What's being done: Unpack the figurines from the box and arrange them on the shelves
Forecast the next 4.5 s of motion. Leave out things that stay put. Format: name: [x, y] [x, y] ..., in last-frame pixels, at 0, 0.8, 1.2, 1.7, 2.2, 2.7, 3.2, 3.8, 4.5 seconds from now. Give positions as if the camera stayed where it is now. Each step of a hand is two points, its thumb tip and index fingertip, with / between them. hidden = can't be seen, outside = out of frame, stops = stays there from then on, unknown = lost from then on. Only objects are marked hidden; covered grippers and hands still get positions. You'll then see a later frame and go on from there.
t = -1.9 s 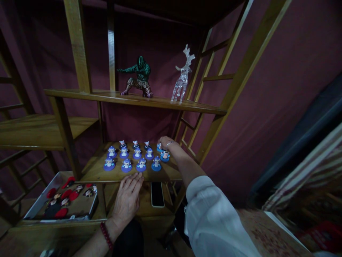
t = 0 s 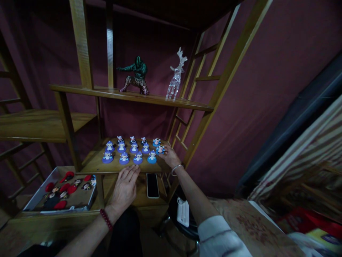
right hand: [159, 154]/[161, 145] [158, 154]/[160, 147] [158, 152]/[162, 143] [162, 141]/[161, 137] [156, 144]/[155, 139] [158, 143]/[155, 140] [157, 144]/[155, 140] [164, 139]/[163, 135] [150, 160]/[153, 151]

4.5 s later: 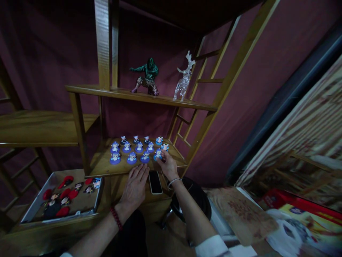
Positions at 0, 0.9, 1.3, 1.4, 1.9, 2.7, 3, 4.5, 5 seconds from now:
left hand: [140, 183]/[149, 169] [141, 184]/[149, 169] [140, 185]/[149, 169] [139, 185]/[149, 169] [135, 188]/[147, 173] [90, 217]/[102, 207] [75, 217]/[88, 206] [76, 198]/[81, 198] unknown
right hand: [157, 158]/[159, 150] [155, 159]/[158, 151] [155, 159]/[159, 150] [155, 159]/[159, 150] [163, 160]/[164, 155] [100, 202]/[98, 199] [87, 204]/[85, 201] [88, 186]/[90, 184] [88, 185]/[89, 185]

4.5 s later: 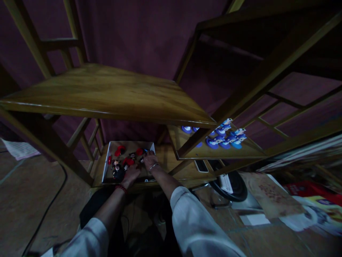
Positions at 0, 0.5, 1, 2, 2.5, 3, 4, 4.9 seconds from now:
cow figurine on a light blue base: [146, 151] [146, 151] [146, 151] [146, 151] [144, 157] [138, 163] [137, 165] [143, 165]

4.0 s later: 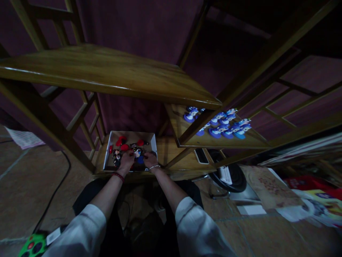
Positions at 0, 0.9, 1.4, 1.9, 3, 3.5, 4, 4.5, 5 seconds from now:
cow figurine on a light blue base: [138, 155] [144, 155] [145, 155] [143, 155] [142, 152] [142, 152] [142, 154] [142, 155] [143, 157]
left hand: [136, 155]/[136, 153] [136, 162]/[139, 160] [138, 161]/[140, 155] [139, 161]/[141, 153] [139, 155]/[139, 151] [139, 156]/[140, 152] [140, 157]/[140, 154] [140, 157]/[141, 154] [140, 161]/[143, 157]

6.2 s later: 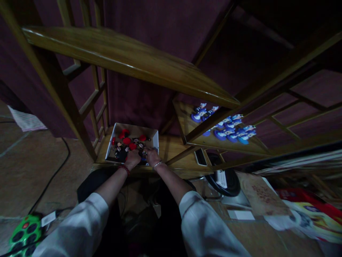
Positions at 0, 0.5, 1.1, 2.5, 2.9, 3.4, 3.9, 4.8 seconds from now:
cow figurine on a light blue base: [144, 154] [144, 155] [144, 156] [144, 153] [143, 151] [139, 151] [140, 159] [173, 182]
right hand: [146, 155]/[142, 153] [147, 155]/[143, 154] [147, 156]/[143, 154] [144, 154]/[143, 149] [144, 153]/[144, 150] [140, 156]/[141, 148] [141, 165]/[140, 155] [173, 183]/[166, 175]

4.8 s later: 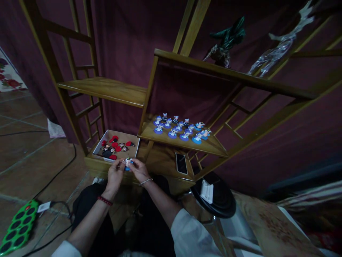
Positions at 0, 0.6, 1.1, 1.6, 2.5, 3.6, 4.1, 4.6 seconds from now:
cow figurine on a light blue base: [129, 164] [142, 163] [151, 159] [163, 158] [193, 161] [220, 147] [216, 144] [213, 145]
left hand: [126, 162]/[125, 161] [140, 161]/[140, 160] [151, 164]/[149, 157] [166, 162]/[161, 157] [193, 164]/[191, 160] [220, 157]/[223, 153] [217, 155]/[222, 150] [214, 155]/[219, 153]
right hand: [128, 164]/[127, 161] [143, 162]/[142, 157] [153, 158]/[152, 154] [167, 159]/[166, 153] [192, 168]/[194, 158] [219, 152]/[220, 146] [214, 149]/[217, 143] [215, 150]/[216, 144]

